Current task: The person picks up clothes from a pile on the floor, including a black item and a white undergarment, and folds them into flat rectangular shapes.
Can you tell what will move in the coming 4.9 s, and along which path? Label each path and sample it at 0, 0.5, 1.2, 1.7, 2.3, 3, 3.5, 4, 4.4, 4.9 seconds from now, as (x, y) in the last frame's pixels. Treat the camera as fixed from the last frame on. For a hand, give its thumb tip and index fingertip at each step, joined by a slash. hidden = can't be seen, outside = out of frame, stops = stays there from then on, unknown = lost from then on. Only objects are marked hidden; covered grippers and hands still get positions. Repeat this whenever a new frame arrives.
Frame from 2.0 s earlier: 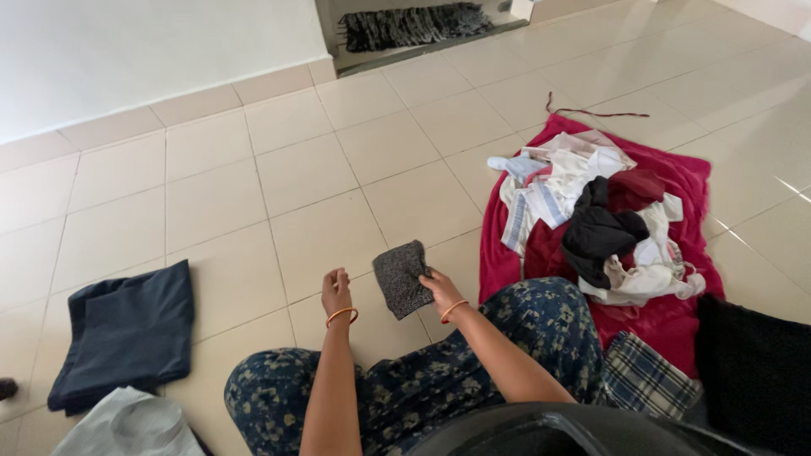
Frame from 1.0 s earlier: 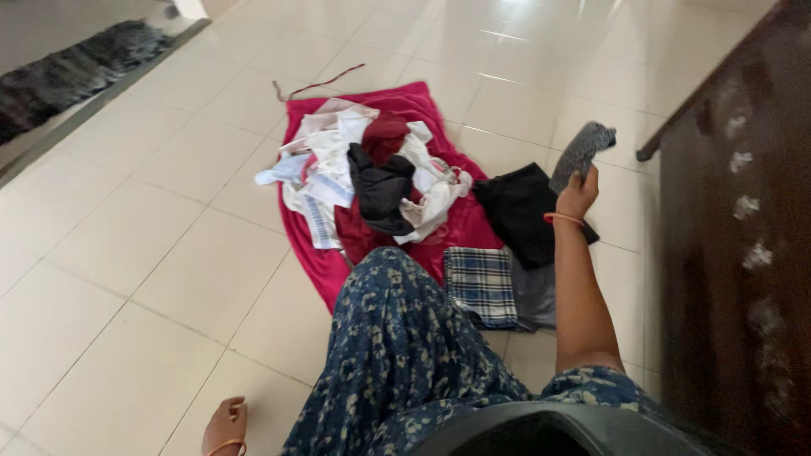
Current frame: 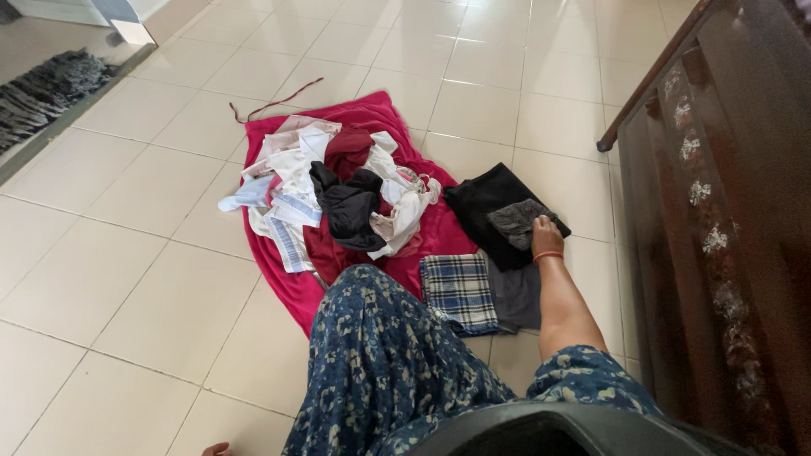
black underwear: (347, 205) (347, 205) (349, 197) (254, 281) (204, 433) (206, 421) (231, 415) (244, 405) (239, 398) (231, 391)
left hand: (244, 442)/(236, 435) (241, 433)/(233, 425) (216, 449)/(206, 439) outside outside outside (240, 422)/(224, 418) (177, 440)/(191, 427) outside outside/(162, 442)
right hand: (534, 220)/(533, 213) (494, 217)/(510, 197) (364, 238)/(365, 226) (206, 358)/(182, 342) (262, 396)/(259, 385) (234, 381)/(233, 382) (219, 386)/(231, 387) (233, 349)/(232, 346) (240, 338)/(234, 347) (246, 360)/(237, 346)

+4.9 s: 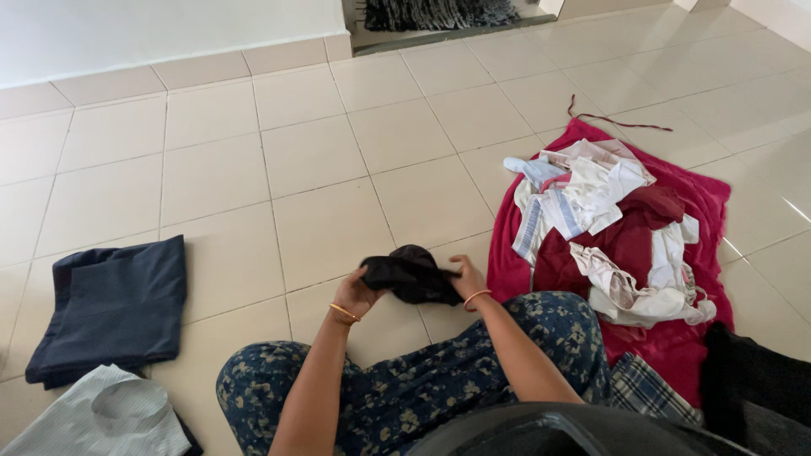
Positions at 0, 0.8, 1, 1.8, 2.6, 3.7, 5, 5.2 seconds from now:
black underwear: (411, 275) (396, 286) (406, 257) (416, 292) (422, 299) (419, 276) (389, 275) (376, 291)
left hand: (363, 267)/(376, 263) (375, 269)/(401, 260) (357, 258)/(378, 247) (374, 300)/(376, 299) (380, 277)/(378, 273) (338, 265)/(347, 262) (353, 260)/(342, 261) (361, 266)/(350, 261)
right hand: (448, 270)/(451, 256) (392, 286)/(373, 290) (446, 246)/(426, 252) (482, 302)/(466, 294) (464, 266)/(468, 264) (491, 264)/(492, 249) (497, 259)/(501, 259) (462, 285)/(464, 282)

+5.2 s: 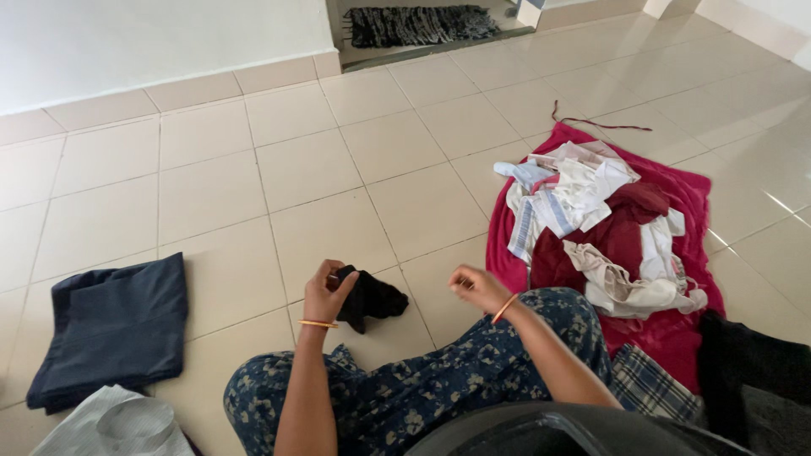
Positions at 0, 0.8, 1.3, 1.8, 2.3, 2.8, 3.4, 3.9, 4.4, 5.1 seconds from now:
black underwear: (370, 298) (417, 300) (436, 296) (423, 300) (406, 243) (399, 278) (402, 291) (397, 292) (381, 284) (392, 281)
left hand: (354, 275)/(343, 270) (385, 291)/(382, 275) (363, 275)/(364, 269) (338, 266)/(336, 265) (345, 277)/(338, 276) (364, 310)/(362, 297) (359, 314)/(361, 305) (362, 316)/(361, 312) (332, 308)/(331, 306) (357, 325)/(355, 320)
right hand: (454, 286)/(456, 283) (430, 275)/(420, 273) (502, 252)/(494, 244) (503, 245)/(499, 238) (484, 256)/(477, 253) (445, 306)/(436, 297) (418, 261)/(419, 258) (395, 245)/(395, 243) (373, 219)/(373, 215) (461, 320)/(458, 298)

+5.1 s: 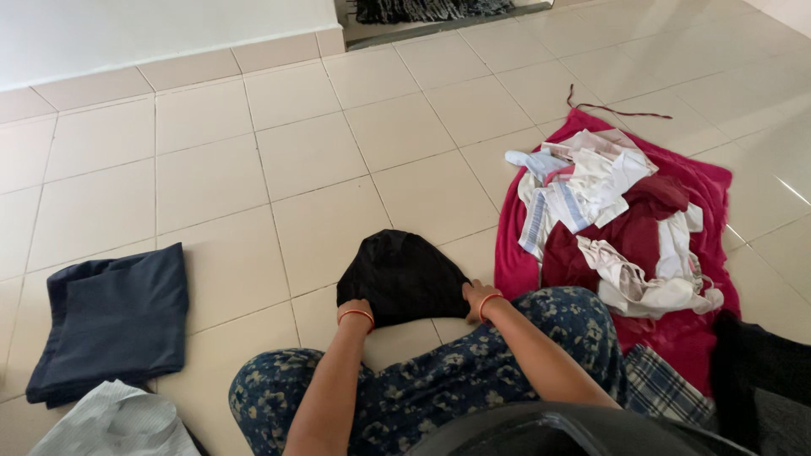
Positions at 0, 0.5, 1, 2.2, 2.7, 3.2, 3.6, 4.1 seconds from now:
black underwear: (400, 277) (410, 261) (402, 292) (407, 279) (404, 272) (405, 282) (403, 276) (406, 284)
left hand: (364, 322)/(361, 316) (333, 273)/(331, 261) (318, 257)/(323, 252) (426, 329)/(429, 299) (416, 348)/(427, 307) (416, 357)/(435, 327) stops
right hand: (471, 321)/(468, 297) (489, 249)/(494, 235) (476, 225)/(469, 221) (410, 261)/(407, 241) (380, 250)/(384, 226) (374, 259)/(377, 233) (368, 245)/(376, 219) (373, 280)/(378, 249)

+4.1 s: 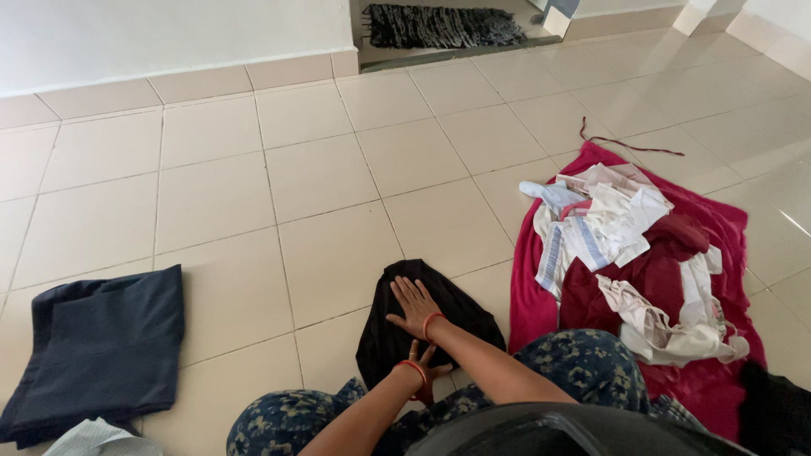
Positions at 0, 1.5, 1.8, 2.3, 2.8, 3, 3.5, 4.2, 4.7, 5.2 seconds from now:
black underwear: (421, 322) (418, 326) (420, 333) (423, 326) (431, 326) (434, 328) (421, 331) (401, 332) (397, 331) (405, 334)
left hand: (428, 405)/(449, 365) (363, 328)/(360, 319) (395, 326)/(391, 307) (417, 342)/(410, 311) (412, 334)/(382, 305) (410, 332)/(389, 301) (455, 370)/(448, 333) (423, 333)/(411, 309) (405, 326)/(400, 304) (411, 325)/(410, 309)
right hand: (387, 317)/(393, 283) (433, 346)/(427, 334) (421, 328)/(414, 307) (429, 315)/(450, 287) (458, 311)/(476, 284) (479, 300)/(497, 282) (478, 308)/(487, 297) (448, 313)/(441, 304) (427, 347)/(431, 316) (430, 339)/(430, 309)

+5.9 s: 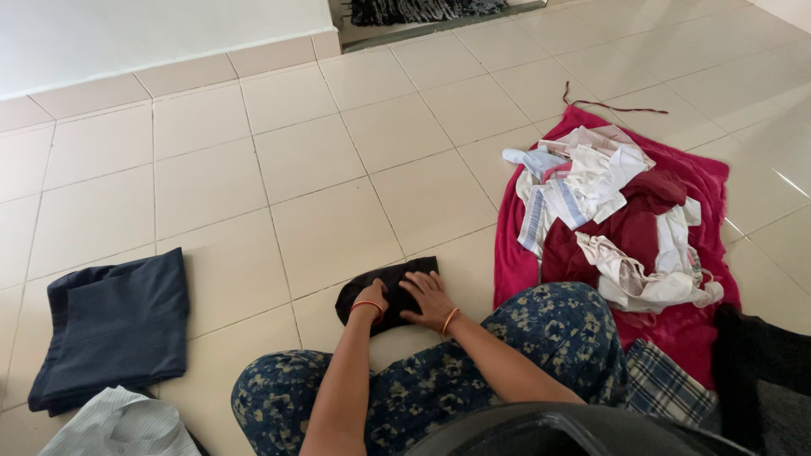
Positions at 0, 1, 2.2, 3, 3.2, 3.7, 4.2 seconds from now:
left hand: (383, 298)/(383, 288) (384, 290)/(377, 285) (398, 291)/(389, 287) (339, 307)/(316, 300) (349, 289)/(332, 293) (423, 312)/(422, 288) (403, 287)/(395, 266)
right hand: (403, 311)/(405, 280) (396, 329)/(401, 289) (401, 299)/(400, 277) (389, 332)/(383, 303) (388, 335)/(382, 303) (418, 281)/(419, 270) (423, 284)/(424, 266)

